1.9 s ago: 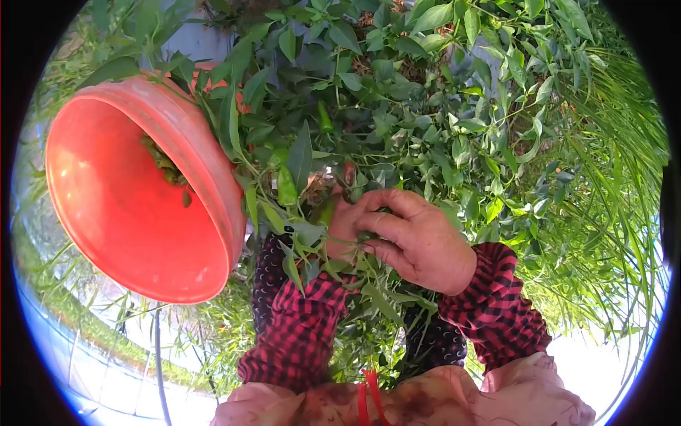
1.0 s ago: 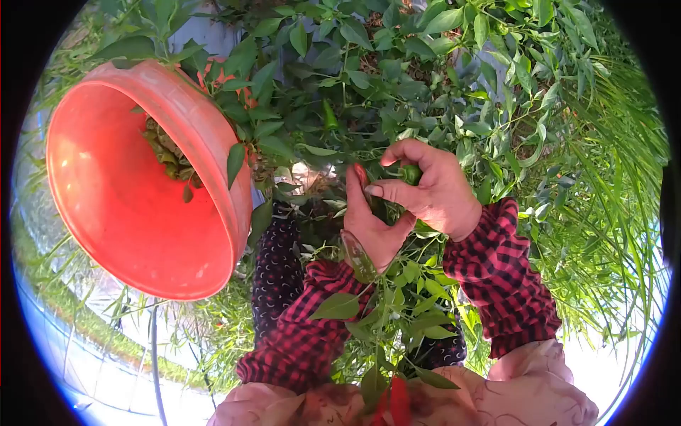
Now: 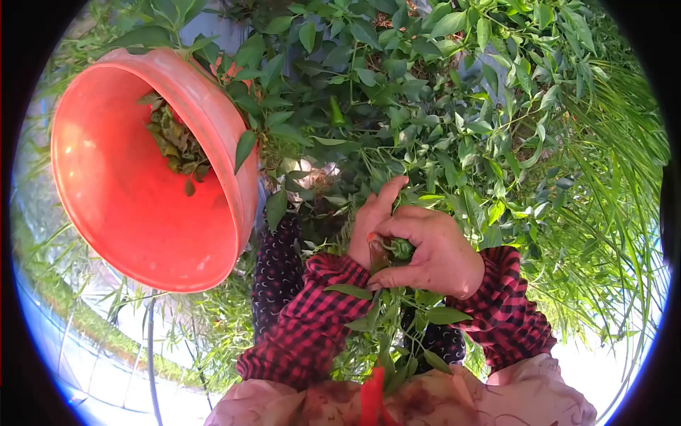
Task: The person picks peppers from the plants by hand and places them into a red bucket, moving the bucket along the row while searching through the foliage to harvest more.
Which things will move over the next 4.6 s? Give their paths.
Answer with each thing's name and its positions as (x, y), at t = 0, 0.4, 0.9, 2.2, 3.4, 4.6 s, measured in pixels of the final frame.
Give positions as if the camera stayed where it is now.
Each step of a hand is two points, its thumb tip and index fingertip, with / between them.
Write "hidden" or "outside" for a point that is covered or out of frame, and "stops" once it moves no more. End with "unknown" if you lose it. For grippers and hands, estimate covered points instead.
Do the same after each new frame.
handful of green and reddish peppers: (397, 248) (430, 286) (113, 189) hidden hidden hidden
handful of green peppers: hidden hidden hidden (399, 199) hidden (366, 176)
left hand: (397, 217)/(402, 177) (397, 218)/(401, 177) (402, 222)/(401, 178) (400, 213)/(400, 202) (406, 230)/(405, 220) (409, 232)/(407, 212)
right hand: (385, 282)/(384, 236) (404, 337)/(394, 304) (129, 340)/(101, 258) (377, 201)/(390, 186) (336, 147)/(336, 129) (358, 203)/(352, 177)

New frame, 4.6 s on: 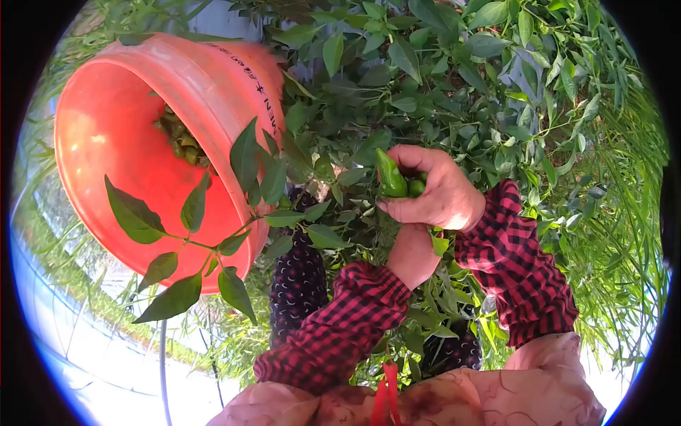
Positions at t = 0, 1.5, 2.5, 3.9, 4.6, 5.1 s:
handful of green peppers: (398, 179) (361, 182) (429, 212) (400, 224) hidden hidden
left hand: (439, 238)/(438, 217) (453, 249)/(450, 217) (389, 185)/(408, 179) (384, 179)/(403, 181) (381, 200)/(379, 186) (406, 188)/(414, 188)
right hand: (388, 209)/(383, 180) (355, 209)/(348, 185) (421, 216)/(417, 206) (394, 220)/(390, 209) (423, 205)/(397, 155) (452, 226)/(426, 203)

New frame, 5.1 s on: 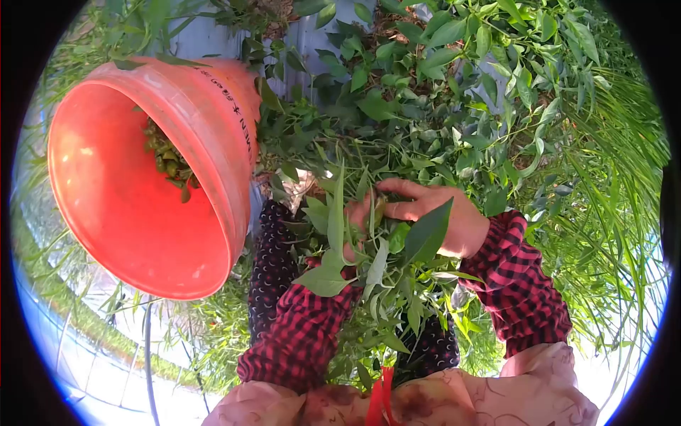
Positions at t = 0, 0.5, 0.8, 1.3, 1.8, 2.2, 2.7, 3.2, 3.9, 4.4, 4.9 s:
handful of green peppers: hidden hidden (397, 267) (229, 345) hidden hidden hidden hidden hidden hidden hidden
handful of red and green peppers: hidden hidden hidden hidden hidden hidden (364, 162) (364, 162) (378, 223) (358, 130) (332, 181)
left hand: (372, 196)/(381, 196) (373, 212)/(373, 199) (384, 201)/(385, 205) (385, 213)/(381, 203) (383, 219)/(380, 207) (386, 206)/(383, 207) (375, 199)/(383, 180) (384, 213)/(389, 205) (371, 213)/(382, 206) (389, 228)/(380, 230) (389, 238)/(382, 231)
right hand: (414, 229)/(388, 209) (398, 257)/(377, 233) (397, 270)/(378, 249) (209, 338)/(176, 281) (303, 45)/(316, 35) (320, 115)/(315, 87) (403, 213)/(371, 181) (369, 210)/(362, 182) (375, 234)/(365, 209) (347, 141)/(345, 127) (307, 212)/(305, 192)

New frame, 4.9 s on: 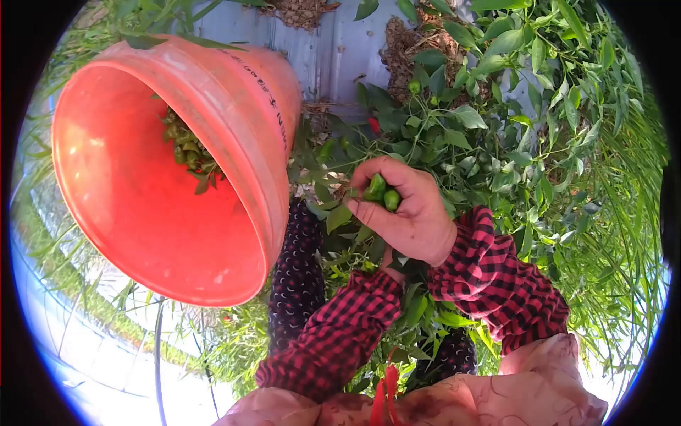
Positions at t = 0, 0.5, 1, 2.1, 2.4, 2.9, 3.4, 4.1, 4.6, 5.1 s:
handful of red and green peppers: (381, 193) hidden hidden (389, 118) (401, 137) (431, 132) (460, 216) (508, 245) (472, 253) (493, 297)
left hand: (421, 247)/(413, 239) (422, 237)/(418, 222) (417, 252)/(419, 230) (426, 241)/(417, 239) (423, 243)/(415, 242) (415, 249)/(417, 253) (424, 242)/(425, 230) (426, 248)/(427, 240) (433, 242)/(441, 225) (389, 247)/(385, 233)
right hand: (351, 225)/(351, 203) (324, 115)/(329, 102) (337, 181)/(335, 174) (386, 138)/(395, 132) (387, 144)/(391, 139) (415, 136)/(415, 122) (453, 216)/(453, 207) (488, 252)/(495, 246) (456, 254)/(464, 244) (469, 306)/(473, 286)

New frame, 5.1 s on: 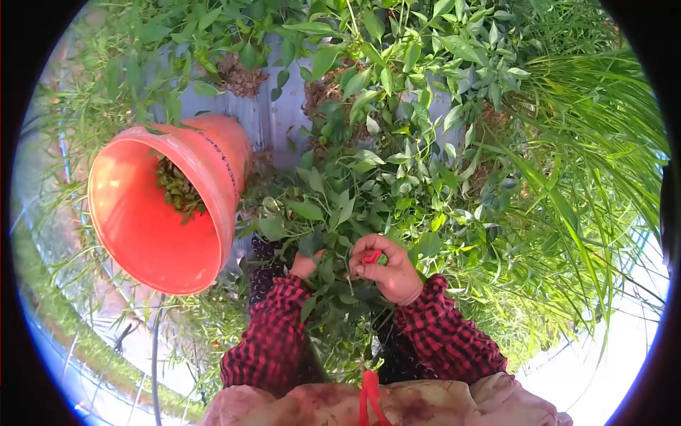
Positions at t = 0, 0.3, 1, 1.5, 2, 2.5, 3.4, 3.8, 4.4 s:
red plastic bucket: (168, 202) (168, 202) (168, 202) (168, 202) (173, 208) (182, 205) (93, 24) hidden outside
handful of red and green peppers: (375, 258) (430, 153) (366, 260) (145, 281) hidden hidden hidden hidden hidden
left hand: (324, 251)/(322, 242) (321, 259)/(316, 254) (343, 272)/(340, 234) (291, 308)/(289, 290) (207, 299)/(208, 303) (189, 272)/(190, 257) unknown
right hand: (357, 266)/(355, 251) (418, 160)/(424, 142) (358, 266)/(360, 249) (145, 300)/(135, 254) (206, 203)/(210, 152) (221, 205)/(218, 151) unknown

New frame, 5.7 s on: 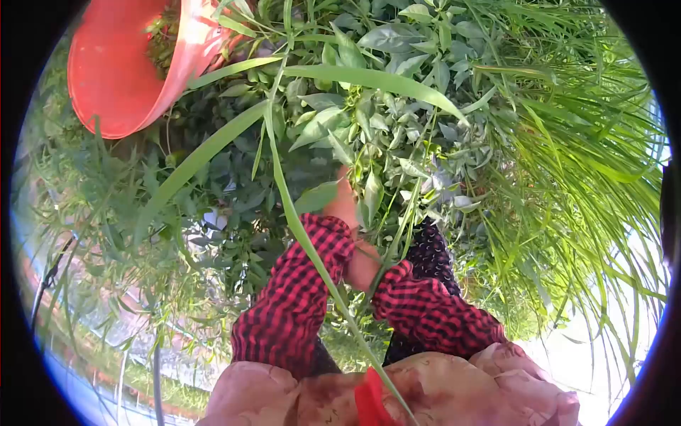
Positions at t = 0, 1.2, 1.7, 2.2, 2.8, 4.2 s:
green pepper: hidden hidden (394, 184) (418, 178) (452, 170) (379, 190)
left hand: (363, 194)/(346, 173) (353, 223)/(351, 203) (349, 234)/(353, 220) (355, 217)/(361, 209) (313, 198)/(323, 193) (373, 227)/(370, 208)
right hand: (334, 252)/(344, 236) (428, 181)/(429, 169) (417, 201)/(423, 196) (407, 164)/(409, 148) (439, 180)/(441, 173) (371, 200)/(372, 186)

